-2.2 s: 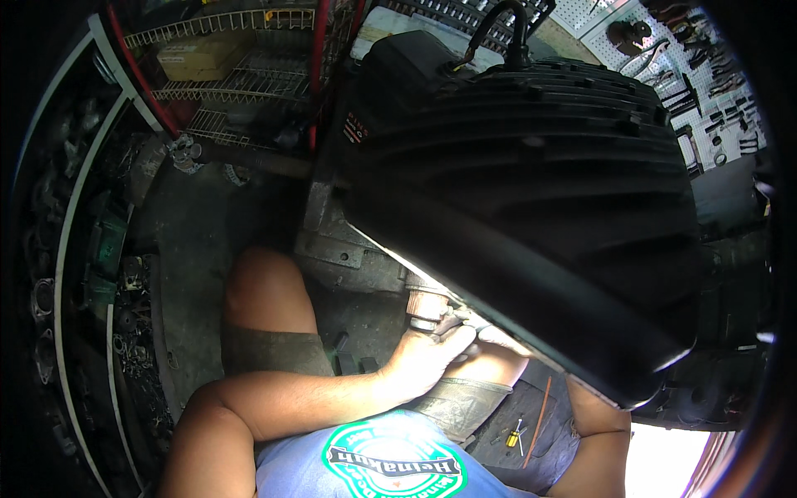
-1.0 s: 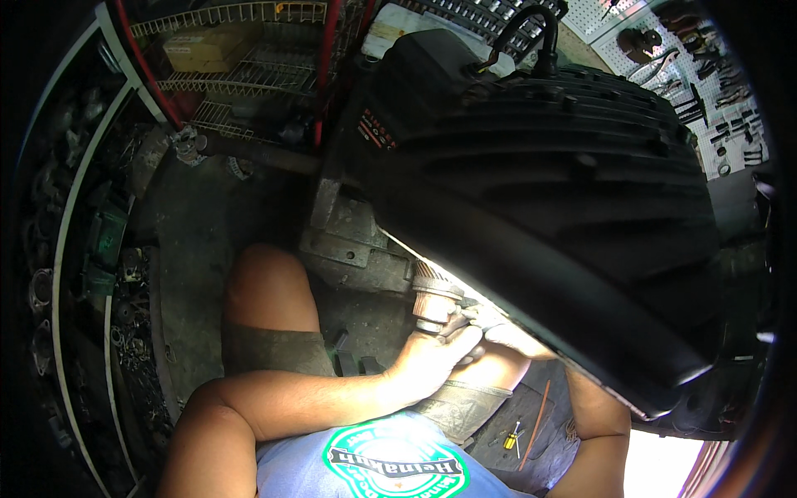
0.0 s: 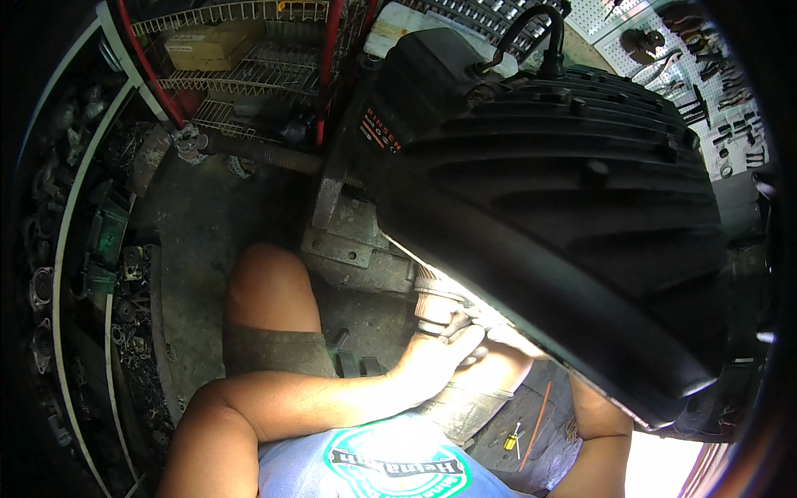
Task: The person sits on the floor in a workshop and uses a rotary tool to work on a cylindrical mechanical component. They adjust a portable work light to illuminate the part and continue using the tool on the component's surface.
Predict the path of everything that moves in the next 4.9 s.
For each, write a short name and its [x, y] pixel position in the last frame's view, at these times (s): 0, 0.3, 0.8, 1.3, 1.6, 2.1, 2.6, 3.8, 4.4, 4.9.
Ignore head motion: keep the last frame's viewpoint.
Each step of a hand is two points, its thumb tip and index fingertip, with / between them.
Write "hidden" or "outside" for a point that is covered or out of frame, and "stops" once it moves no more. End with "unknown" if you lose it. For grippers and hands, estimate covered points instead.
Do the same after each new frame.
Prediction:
gray handheld rotary tool: [486, 319] [485, 319] [486, 322] [507, 336] [520, 344] [515, 355] [495, 336] [496, 325] stops
left hand: [478, 331]/[481, 322] [478, 332]/[481, 323] [480, 334]/[483, 321] [475, 353]/[476, 339] [426, 359]/[441, 310] [411, 355]/[409, 349] [477, 348]/[490, 325] [477, 339]/[485, 338] [478, 334]/[487, 332] [480, 330]/[485, 327]
right hand: [518, 318]/[502, 297] [515, 326]/[501, 306] [507, 331]/[494, 313] [505, 343]/[493, 328] [513, 363]/[512, 338] [510, 371]/[515, 343] [491, 349]/[481, 328] [485, 332]/[475, 319] stops

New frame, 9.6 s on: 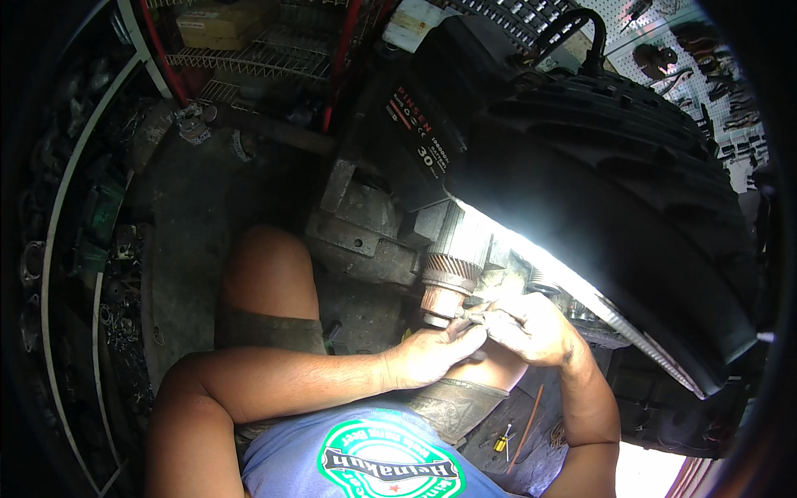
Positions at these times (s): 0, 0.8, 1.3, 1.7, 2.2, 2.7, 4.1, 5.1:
gray handheld rotary tool: [499, 319] [480, 322] [472, 320] [477, 324] [489, 320] stops
left hand: [484, 333]/[485, 326] [457, 323]/[467, 309] [454, 324]/[465, 303] [465, 329]/[477, 308] [472, 329]/[483, 311] [471, 331]/[482, 323] [477, 332]/[485, 309] [477, 331]/[484, 311]

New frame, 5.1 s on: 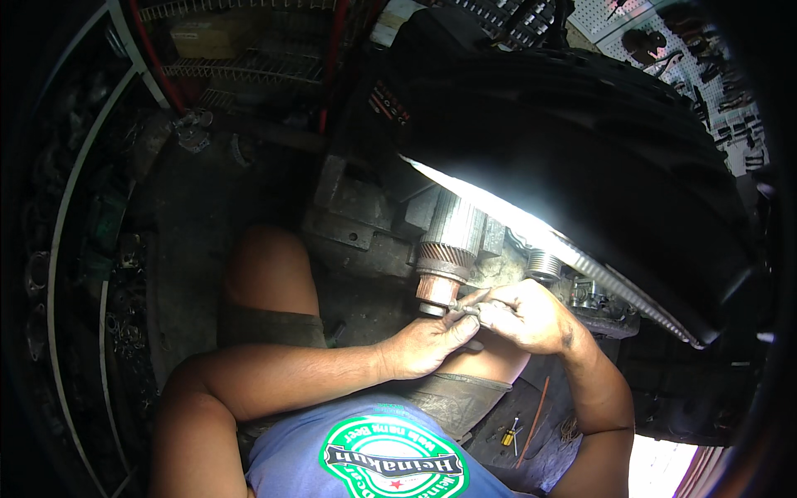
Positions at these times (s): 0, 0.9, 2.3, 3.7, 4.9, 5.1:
gray handheld rotary tool: [492, 309] [493, 307] [492, 300] [471, 300] [523, 320] [540, 307]
left hand: [476, 320]/[484, 302] [477, 321]/[485, 301] [479, 315]/[486, 297] [455, 300]/[475, 297] [396, 359]/[399, 339] [415, 366]/[416, 348]
right hand: [481, 314]/[468, 313] [482, 315]/[467, 308] [483, 306]/[470, 301] [474, 305]/[463, 302] [522, 331]/[514, 322] [535, 321]/[536, 301]

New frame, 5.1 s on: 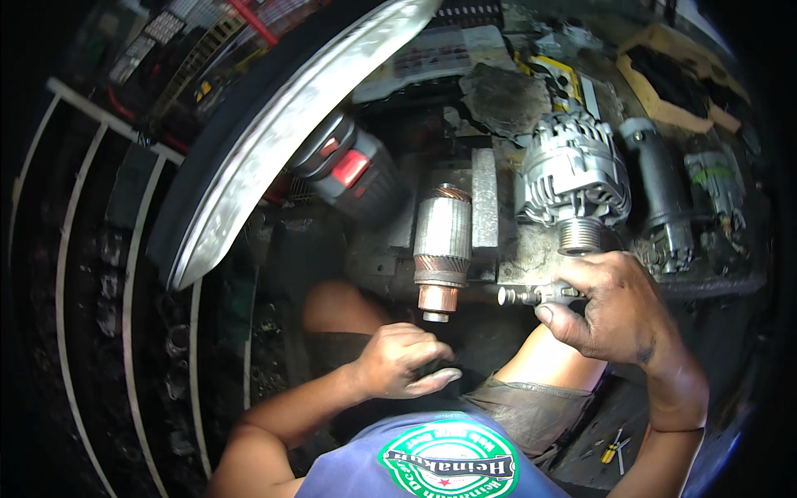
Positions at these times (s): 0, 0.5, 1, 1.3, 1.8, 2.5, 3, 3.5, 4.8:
gray handheld rotary tool: [553, 294] [510, 313] [521, 297] [523, 299] [517, 299] [528, 300] [534, 300] [531, 300] [528, 299]
left hand: [453, 374]/[448, 356] [486, 322]/[517, 286] [502, 308]/[526, 284] [505, 314]/[527, 294] [501, 314]/[525, 295] [512, 318]/[537, 300] [522, 321]/[544, 337] [520, 322]/[544, 329] [515, 319]/[542, 309]
right hand: [541, 313]/[551, 287] [490, 328]/[497, 324] [494, 306]/[489, 299] [491, 307]/[489, 301] [492, 306]/[488, 303] [501, 310]/[494, 301] [508, 310]/[500, 304] [501, 312]/[492, 306] [504, 311]/[493, 306]

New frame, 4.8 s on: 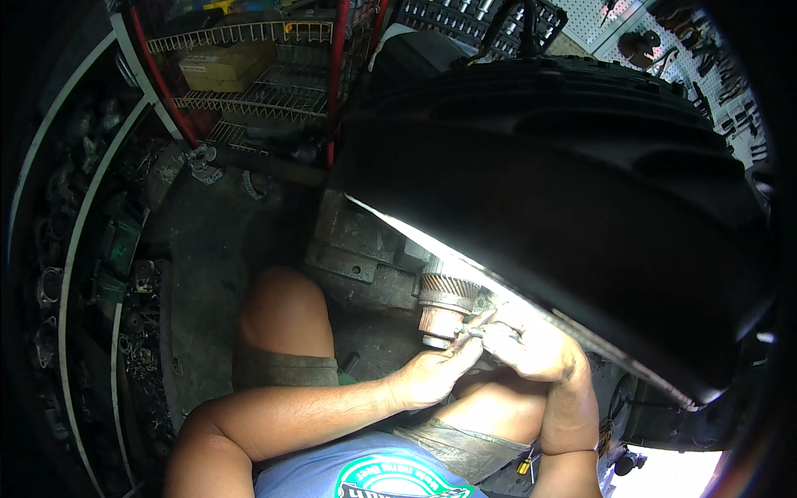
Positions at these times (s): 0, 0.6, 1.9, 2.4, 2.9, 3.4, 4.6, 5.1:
left hand: [480, 347]/[492, 340] [481, 347]/[492, 342] [479, 346]/[492, 352] [478, 346]/[488, 359] [479, 343]/[492, 357] [481, 340]/[496, 355] [481, 339]/[495, 338] [481, 348]/[491, 351]

